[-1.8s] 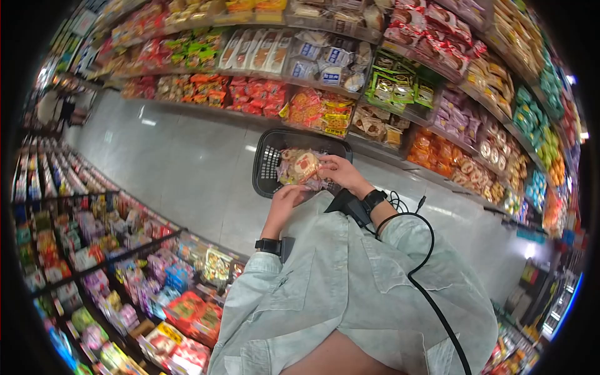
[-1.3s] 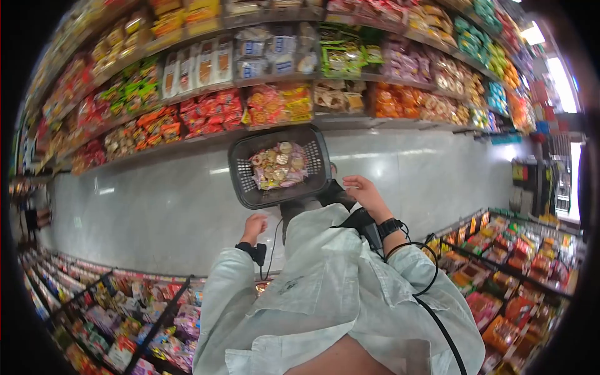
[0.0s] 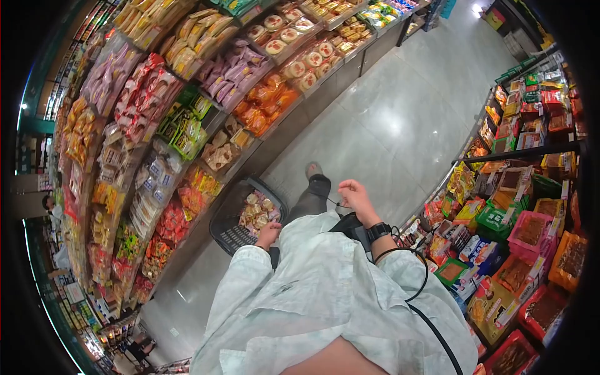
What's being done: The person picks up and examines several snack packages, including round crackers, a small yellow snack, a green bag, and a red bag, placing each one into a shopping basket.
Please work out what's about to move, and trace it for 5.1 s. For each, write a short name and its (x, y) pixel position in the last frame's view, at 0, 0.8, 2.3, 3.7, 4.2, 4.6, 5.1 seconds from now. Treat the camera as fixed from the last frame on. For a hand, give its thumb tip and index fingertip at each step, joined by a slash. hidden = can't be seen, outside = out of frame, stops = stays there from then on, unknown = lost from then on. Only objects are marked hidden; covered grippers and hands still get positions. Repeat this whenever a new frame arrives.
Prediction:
round cracker in clear and red wrapper: (290, 35) (290, 35) (290, 35) (320, 96) (335, 170) (331, 221) (319, 281)
left hand: (280, 229)/(281, 226) (266, 145)/(269, 141) (259, 36)/(263, 35) (311, 98)/(310, 99) (321, 167)/(325, 171) (319, 229)/(322, 229) (303, 296)/(306, 295)
right hand: (342, 191)/(340, 187) (316, 93)/(309, 89) (296, 23)/(293, 24) (332, 94)/(333, 95) (348, 160)/(343, 159) (326, 214)/(326, 215) (305, 282)/(308, 283)

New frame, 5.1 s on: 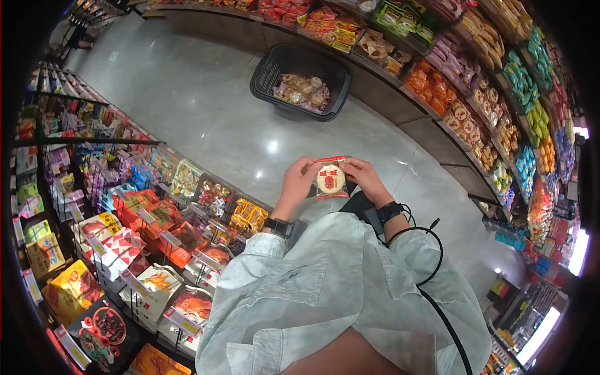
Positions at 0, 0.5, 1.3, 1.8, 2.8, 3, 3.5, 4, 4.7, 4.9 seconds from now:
round cracker in clear and red wrapper: (330, 178) (286, 145) (273, 61) (279, 31) hidden hidden hidden hidden hidden hidden
left hand: (318, 165)/(316, 169) (269, 142)/(270, 143) (258, 54)/(260, 58) (249, 43)/(250, 49) (257, 106)/(255, 110) (279, 112)/(276, 115) (329, 115)/(326, 118) (392, 117)/(389, 119) (480, 111)/(477, 110) (486, 101)/(488, 99)
right hand: (343, 163)/(337, 166) (289, 126)/(287, 130) (289, 45)/(288, 47) (299, 55)/(299, 56) (347, 134)/(346, 131) (362, 157)/(361, 153) (409, 189)/(408, 185) (450, 178)/(448, 175) (485, 162)/(484, 159) (493, 165)/(492, 163)

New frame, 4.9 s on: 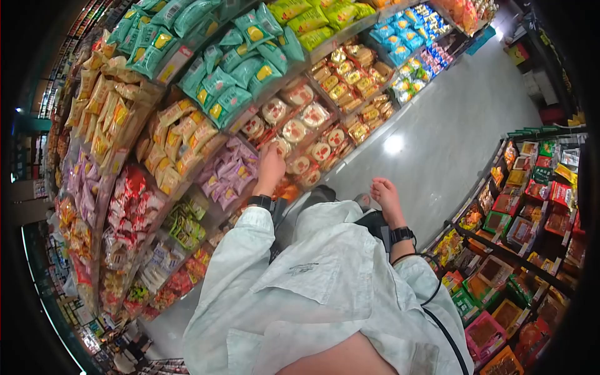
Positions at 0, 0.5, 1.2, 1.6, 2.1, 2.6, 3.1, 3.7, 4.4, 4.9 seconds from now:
round cracker in clear and red wrapper: (279, 147) (279, 149) (340, 227) (339, 256) (325, 309) (303, 336) (265, 335) (229, 321) hidden hidden
left hand: (279, 154)/(276, 142) (281, 151)/(271, 135) (343, 225)/(334, 221) (332, 259)/(328, 257) (313, 315)/(312, 311) (301, 345)/(295, 343) (268, 344)/(266, 343) (239, 332)/(238, 330) (260, 323)/(263, 322) (251, 313)/(252, 311)
right hand: (376, 184)/(373, 181) (375, 158)/(372, 156) (355, 213)/(349, 214) (347, 242)/(346, 243) (327, 300)/(329, 297) (304, 333)/(305, 329) (262, 332)/(261, 326) (228, 316)/(227, 308) (252, 318)/(252, 315) (277, 314)/(275, 311)

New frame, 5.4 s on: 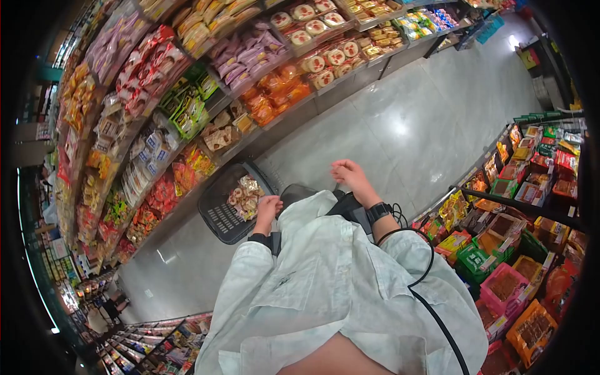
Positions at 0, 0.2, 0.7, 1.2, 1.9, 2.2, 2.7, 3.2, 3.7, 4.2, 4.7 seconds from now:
round cracker in clear and red wrapper: (303, 12) (303, 12) (303, 12) (303, 12) (308, 11) (323, 10) (340, 41) (347, 63) (370, 138) (338, 197) (300, 264)
left hand: (276, 198)/(279, 197) (287, 178)/(289, 178) (307, 111)/(309, 113) (306, 43)/(308, 44) (313, 16)/(308, 20) (326, 16)/(323, 20) (336, 41)/(335, 42) (341, 62)/(339, 64) (367, 139)/(361, 141) (329, 198)/(326, 204) (291, 275)/(290, 274)
right hand: (337, 167)/(333, 166) (356, 156)/(353, 155) (385, 94)/(382, 94) (373, 47)/(371, 49) (355, 9)/(353, 12) (347, 6)/(345, 9) (356, 37)/(352, 39) (367, 56)/(363, 58) (384, 125)/(380, 127) (346, 181)/(344, 182) (301, 251)/(300, 249)

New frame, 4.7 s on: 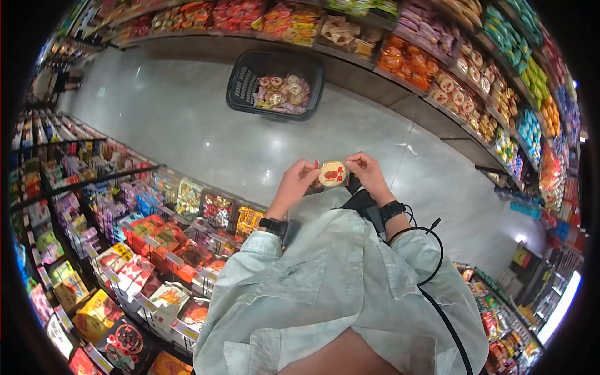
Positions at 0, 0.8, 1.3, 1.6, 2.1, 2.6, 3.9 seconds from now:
round cracker in clear and red wrapper: (332, 173) (262, 107) (257, 62) (232, 53) hidden hidden hidden
left hand: (319, 173)/(315, 173) (251, 119)/(251, 120) (245, 68)/(246, 71) (222, 67)/(221, 68) (223, 91)/(225, 92) (252, 85)/(255, 84) (422, 106)/(419, 109)
right hand: (348, 164)/(347, 163) (274, 91)/(272, 89) (274, 51)/(272, 54) (264, 45)/(263, 48) (281, 76)/(283, 77) (311, 111)/(311, 109) (478, 163)/(477, 161)

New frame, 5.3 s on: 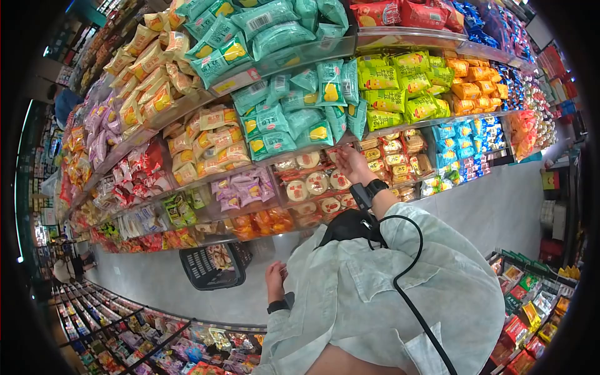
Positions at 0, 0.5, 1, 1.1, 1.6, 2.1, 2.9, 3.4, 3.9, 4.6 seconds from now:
round cracker in clear and red wrapper: (336, 156) (304, 207) (279, 299) (284, 309) (293, 343) (264, 358) (209, 358) (176, 332) (160, 308) hidden
left hand: (278, 265)/(280, 262) (267, 258)/(270, 258) (272, 282)/(277, 282) (276, 293)/(278, 294) (283, 339)/(282, 340) (266, 358)/(266, 358) (219, 356)/(221, 354) (190, 335)/(192, 334) (173, 313)/(173, 308) (186, 319)/(186, 314)
right hand: (344, 147)/(340, 147) (329, 208)/(324, 208) (301, 288)/(301, 289) (305, 296)/(306, 296) (306, 330)/(302, 327) (274, 338)/(273, 336) (219, 345)/(220, 343) (178, 321)/(179, 319) (169, 296)/(170, 295) (198, 324)/(199, 322)

